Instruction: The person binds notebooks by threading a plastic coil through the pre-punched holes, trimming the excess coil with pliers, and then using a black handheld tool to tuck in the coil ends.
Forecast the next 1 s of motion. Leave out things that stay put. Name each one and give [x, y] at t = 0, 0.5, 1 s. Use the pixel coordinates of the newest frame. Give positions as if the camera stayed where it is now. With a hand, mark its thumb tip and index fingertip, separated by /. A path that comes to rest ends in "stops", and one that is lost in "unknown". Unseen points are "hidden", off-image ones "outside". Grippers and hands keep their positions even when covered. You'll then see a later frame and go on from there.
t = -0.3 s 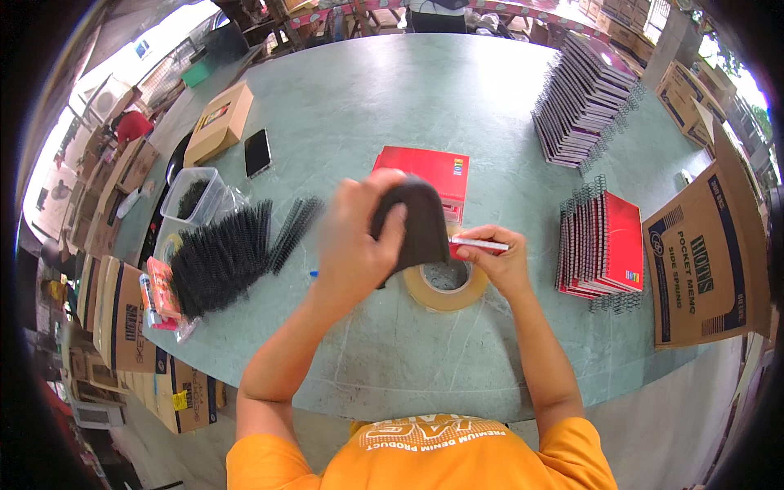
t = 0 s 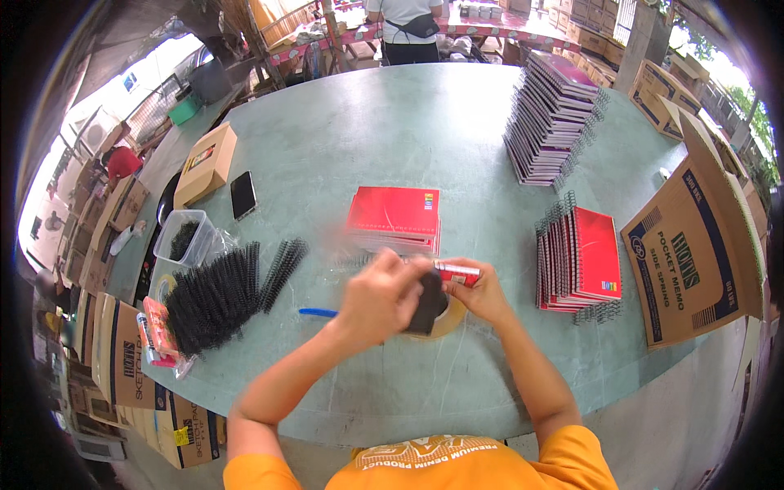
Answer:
black handheld tool: [425, 303] [444, 350] [436, 378]
red spiral notebook: [439, 271] [425, 278] [425, 281]
left hand: [404, 283]/[413, 256] [436, 333]/[449, 315] [413, 277]/[412, 254]

